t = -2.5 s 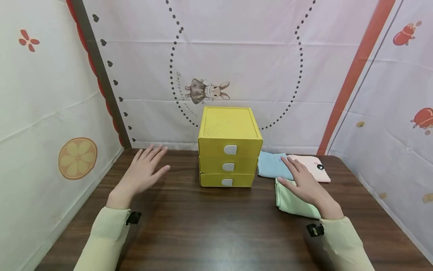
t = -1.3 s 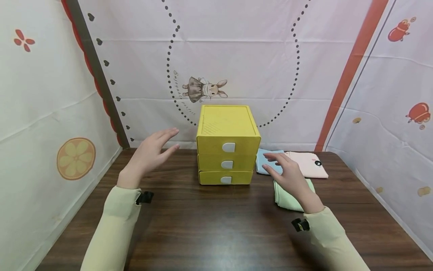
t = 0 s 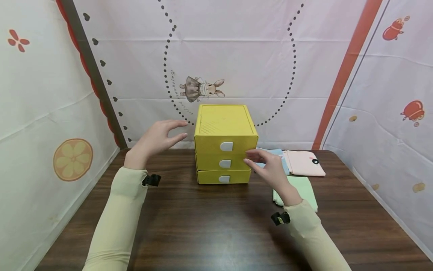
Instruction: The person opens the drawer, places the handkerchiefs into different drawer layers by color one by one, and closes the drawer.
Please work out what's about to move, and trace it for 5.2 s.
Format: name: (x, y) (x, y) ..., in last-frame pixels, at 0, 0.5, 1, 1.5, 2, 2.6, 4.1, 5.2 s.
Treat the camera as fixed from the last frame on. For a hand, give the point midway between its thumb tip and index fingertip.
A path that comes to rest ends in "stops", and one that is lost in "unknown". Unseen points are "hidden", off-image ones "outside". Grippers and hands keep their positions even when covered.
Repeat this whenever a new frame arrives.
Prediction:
left hand: (185, 130) (188, 129) (192, 129) stops
right hand: (243, 157) (237, 155) (234, 153) (231, 151) (229, 150) (229, 150) (229, 154) (231, 161)

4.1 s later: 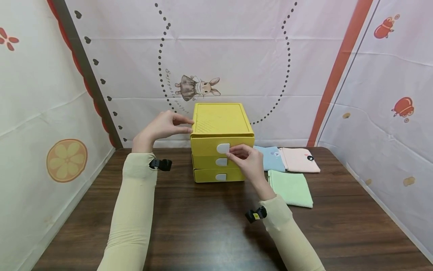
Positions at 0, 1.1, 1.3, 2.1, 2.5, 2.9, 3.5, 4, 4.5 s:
yellow drawer with white handle: (223, 146) (223, 150) (223, 151) (224, 153) (224, 154) (224, 156) (224, 158) (224, 160) (225, 162)
right hand: (225, 153) (227, 160) (227, 161) (227, 166) (227, 167) (227, 170) (228, 173) (229, 178) (229, 183)

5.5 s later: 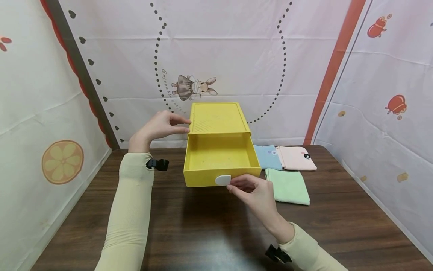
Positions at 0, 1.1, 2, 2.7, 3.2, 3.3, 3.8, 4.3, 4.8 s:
right hand: (226, 186) (226, 189) (233, 197) (244, 199) (252, 191) (254, 189) (262, 182) (273, 176) (283, 174)

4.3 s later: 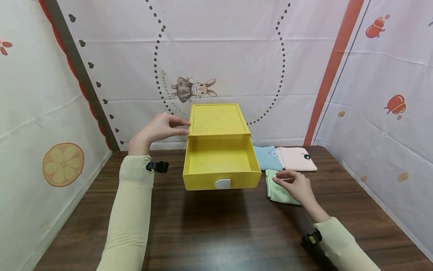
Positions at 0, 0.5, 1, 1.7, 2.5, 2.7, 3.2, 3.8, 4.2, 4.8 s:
right hand: (273, 177) (283, 175) (291, 175) (298, 177) (301, 183) (300, 184) (301, 185) (301, 185) (300, 185) (299, 182)

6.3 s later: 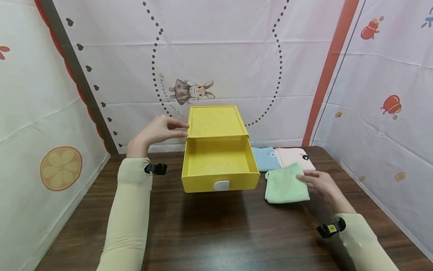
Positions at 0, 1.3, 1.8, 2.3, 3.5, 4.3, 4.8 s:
light green handkerchief: (287, 184) (294, 176) (294, 171) (296, 166) (295, 150) (289, 141) (284, 138)
right hand: (297, 175) (304, 164) (304, 159) (307, 154) (307, 138) (301, 128) (296, 124)

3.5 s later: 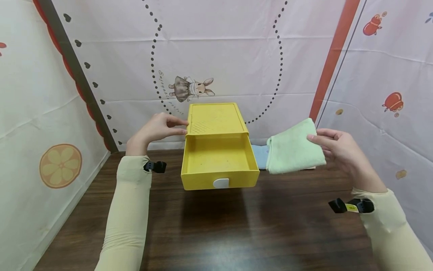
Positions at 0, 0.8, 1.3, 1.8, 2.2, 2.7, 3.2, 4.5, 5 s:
light green handkerchief: (295, 148) (289, 139) (284, 136) (278, 133) (272, 133) (264, 136) (259, 138) (241, 142) (237, 146)
right hand: (308, 136) (301, 126) (296, 121) (289, 117) (280, 118) (271, 120) (265, 122) (245, 127) (242, 131)

